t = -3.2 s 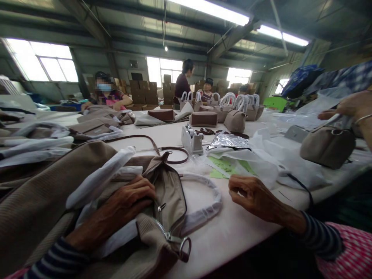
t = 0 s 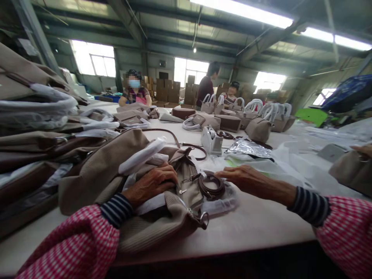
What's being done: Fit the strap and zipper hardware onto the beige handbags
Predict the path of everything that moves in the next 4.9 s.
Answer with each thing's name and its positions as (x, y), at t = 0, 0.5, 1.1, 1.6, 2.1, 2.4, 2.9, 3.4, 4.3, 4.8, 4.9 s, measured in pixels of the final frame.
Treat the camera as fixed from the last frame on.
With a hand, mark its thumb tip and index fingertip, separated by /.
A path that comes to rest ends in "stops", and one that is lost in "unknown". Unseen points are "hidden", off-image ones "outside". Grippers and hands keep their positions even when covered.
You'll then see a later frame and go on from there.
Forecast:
beige handbag with white-wrapped handles: (137, 194) (137, 193) (137, 192) (137, 194) (149, 189) (153, 192) (151, 190) (149, 190) (147, 188) stops
coiled brown strap with metal clasps: (212, 185) (207, 184) (201, 189) (205, 186) (212, 185) (211, 190) (213, 192) (209, 189) (202, 190) stops
left hand: (178, 183)/(177, 187) (178, 183)/(178, 188) (178, 184)/(178, 188) (178, 183)/(179, 188) (181, 183)/(183, 187) (189, 198)/(185, 194) (182, 188)/(181, 189) (181, 183)/(177, 187) stops
right hand: (231, 179)/(218, 181) (204, 174)/(211, 179) (203, 186)/(208, 188) (196, 180)/(194, 181) (203, 190)/(208, 196) (204, 194)/(206, 198) (205, 194)/(209, 200) (205, 191)/(204, 197) (198, 190)/(199, 197) (200, 188)/(199, 195) (202, 188)/(202, 194)

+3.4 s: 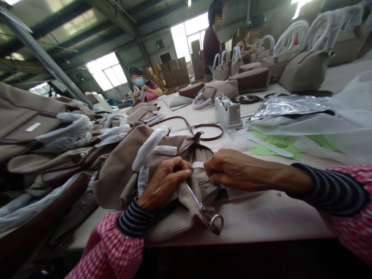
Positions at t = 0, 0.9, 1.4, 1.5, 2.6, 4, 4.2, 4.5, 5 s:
beige handbag with white-wrapped handles: (157, 184) (155, 183) (153, 183) (154, 182) (154, 182) hidden (159, 165) (145, 179) (152, 187)
coiled brown strap with metal clasps: (221, 174) (213, 177) (212, 176) (213, 175) (214, 175) (228, 177) (224, 179) (219, 173) (211, 173)
right hand: (218, 176)/(219, 184) (210, 176)/(212, 184) (213, 174)/(213, 181) (215, 173)/(216, 180) (208, 171)/(213, 178) (210, 180)/(203, 171) (205, 169)/(200, 165) (200, 151)/(201, 153) (193, 151)/(199, 161)

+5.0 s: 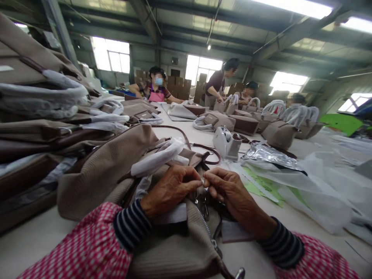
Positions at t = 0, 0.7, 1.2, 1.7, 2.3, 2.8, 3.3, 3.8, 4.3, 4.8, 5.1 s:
beige handbag with white-wrapped handles: (145, 201) (160, 179) (156, 184) (151, 190) (146, 198) (146, 193) (154, 182) (141, 186) (144, 194) (158, 202) (172, 201)
coiled brown strap with metal clasps: (220, 201) (222, 203) (241, 196) (236, 205) (227, 206) (239, 209) (243, 206) (227, 165) (231, 185) (238, 188) (206, 193)
right hand: (206, 172)/(205, 184) (204, 179)/(203, 185) (210, 183)/(206, 187) (219, 180)/(221, 184) (213, 200)/(206, 192) (219, 192)/(221, 192) (213, 196)/(218, 194) (208, 151)/(217, 156) (225, 183)/(218, 166) (237, 177)/(224, 166) (217, 187)/(199, 180)

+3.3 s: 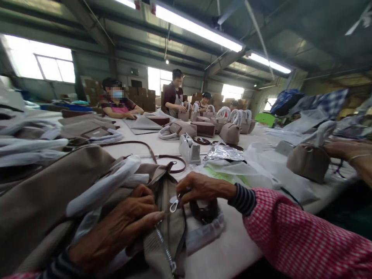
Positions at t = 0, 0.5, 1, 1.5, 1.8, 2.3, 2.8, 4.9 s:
beige handbag with white-wrapped handles: (99, 217) (80, 229) (87, 236) (105, 237) (115, 230) (117, 232) (107, 241) (80, 83)
coiled brown strap with metal clasps: (203, 207) (190, 171) (193, 190) (199, 191) (172, 205) (159, 196) hidden hidden
left hand: (161, 212)/(150, 233) (159, 207)/(150, 231) (149, 196)/(150, 193) (151, 194)/(157, 183) (147, 181)/(152, 177) (150, 176)/(146, 173) (165, 182)/(157, 181) (100, 205)/(97, 214)
right hand: (176, 207)/(182, 203) (171, 162)/(181, 165) (187, 189)/(180, 174) (196, 181)/(185, 173) (181, 196)/(163, 194) (161, 208)/(151, 188) (160, 213)/(153, 191) (104, 75)/(96, 94)

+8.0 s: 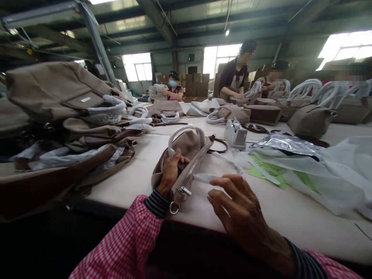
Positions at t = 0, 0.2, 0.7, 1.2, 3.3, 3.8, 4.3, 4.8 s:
beige handbag with white-wrapped handles: hidden (182, 163) (180, 167) (179, 166) (161, 182) (152, 185) (136, 168) (173, 185)
right hand: (214, 195)/(209, 198) (190, 201)/(186, 197) (194, 200)/(193, 204) (209, 183)/(205, 191) (204, 174)/(203, 178) (203, 185)/(191, 180) (175, 180)/(167, 190) (212, 193)/(219, 207)

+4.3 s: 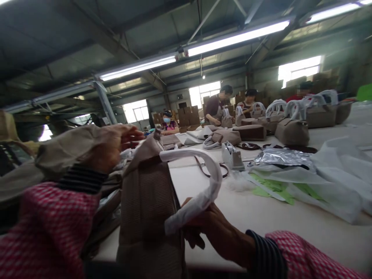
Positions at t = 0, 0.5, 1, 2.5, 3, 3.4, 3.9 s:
beige handbag with white-wrapped handles: (150, 209) (184, 222) (186, 219) (182, 206) (185, 209) (180, 204) (178, 215)
left hand: (132, 123)/(140, 134) (202, 222)/(207, 211) (228, 226)/(227, 207) unknown
right hand: (185, 214)/(180, 227) (223, 223)/(234, 239) (235, 213)/(232, 213) (220, 208)/(214, 204) (210, 213)/(206, 205) (216, 207)/(220, 213) (202, 192)/(204, 196)

